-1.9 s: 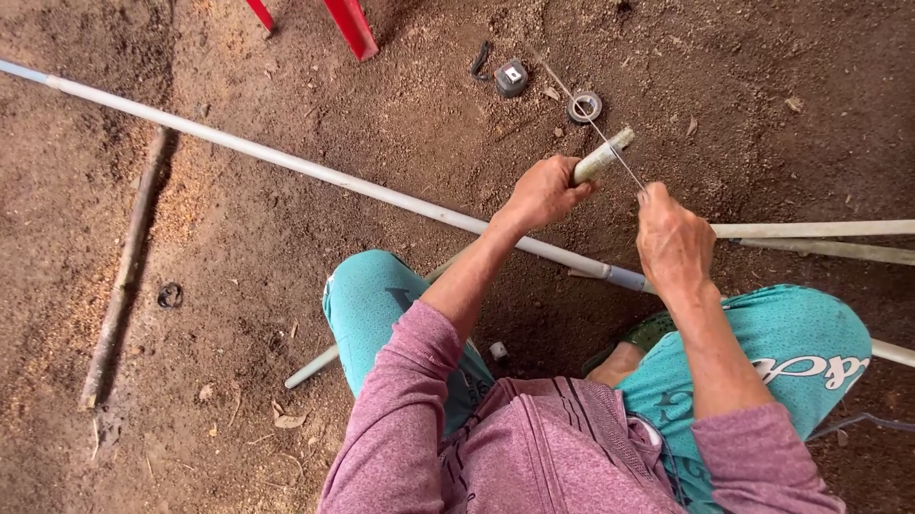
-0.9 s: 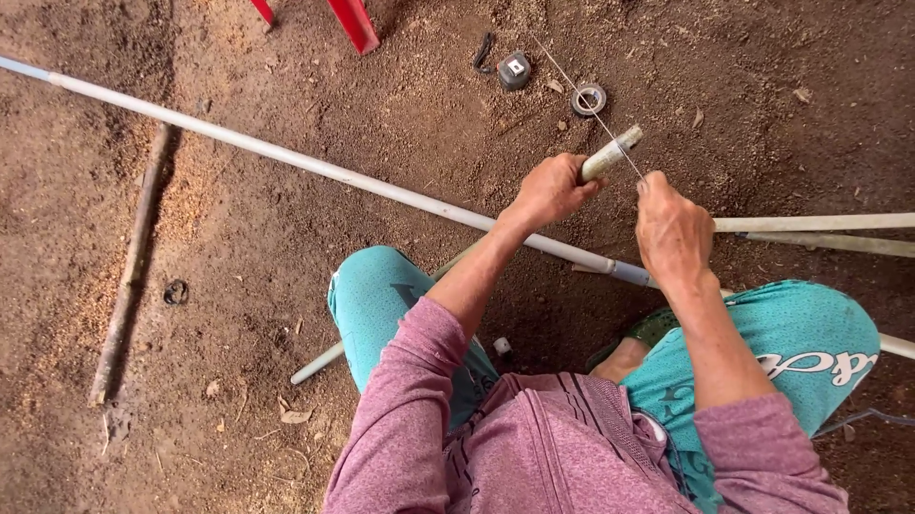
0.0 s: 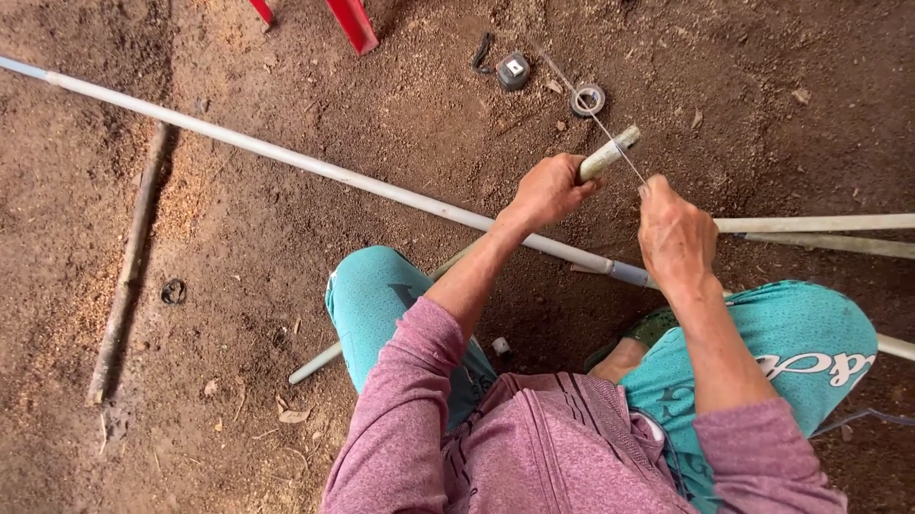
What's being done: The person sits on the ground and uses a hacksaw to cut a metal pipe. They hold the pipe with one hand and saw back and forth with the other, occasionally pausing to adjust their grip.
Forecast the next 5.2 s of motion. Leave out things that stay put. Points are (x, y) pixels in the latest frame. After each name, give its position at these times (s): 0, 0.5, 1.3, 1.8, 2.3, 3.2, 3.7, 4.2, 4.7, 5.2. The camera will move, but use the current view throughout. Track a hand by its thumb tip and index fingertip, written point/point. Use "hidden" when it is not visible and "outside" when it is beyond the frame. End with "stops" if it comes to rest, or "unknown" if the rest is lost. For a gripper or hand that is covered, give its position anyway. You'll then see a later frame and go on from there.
thin hacksaw blade: (593, 119) (595, 120) (613, 97) (594, 107) (595, 117) (589, 111) (589, 108) (588, 103) (588, 112) (584, 105)
left hand: (593, 193)/(590, 191) (593, 192)/(593, 190) (594, 166)/(575, 171) (586, 175)/(576, 170) (586, 179)/(577, 172) (589, 183)/(582, 180) (591, 188)/(589, 182) stops

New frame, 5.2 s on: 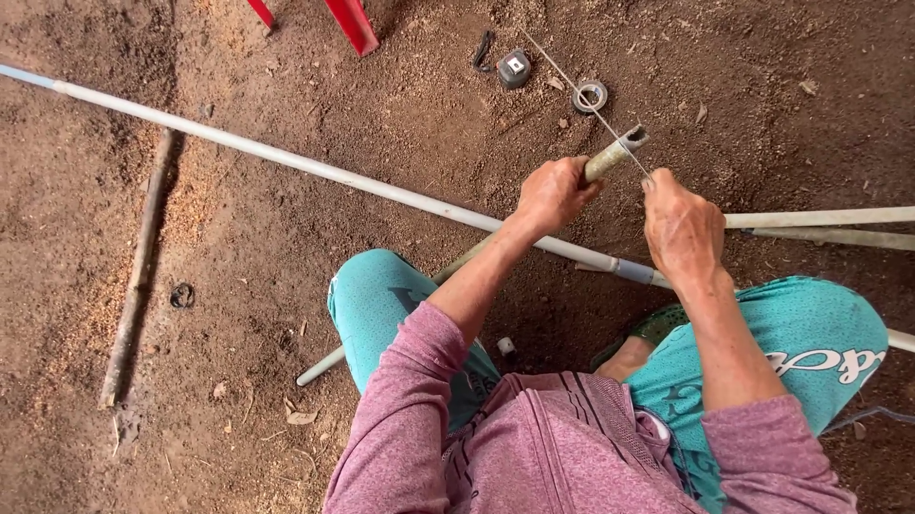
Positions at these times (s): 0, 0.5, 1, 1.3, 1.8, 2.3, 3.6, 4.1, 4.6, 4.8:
thin hacksaw blade: (586, 103) (617, 90) (596, 110) (595, 109) (590, 97) (590, 104) (591, 98) (589, 103) (590, 97) (590, 108)
left hand: (595, 190)/(590, 186) (588, 187)/(588, 183) (582, 177)/(578, 173) (584, 177)/(580, 177) (595, 193)/(593, 192) (589, 181)/(584, 185) (591, 186)/(587, 183) (589, 184)/(583, 181) (586, 180)/(585, 180) (581, 178)/(581, 177)

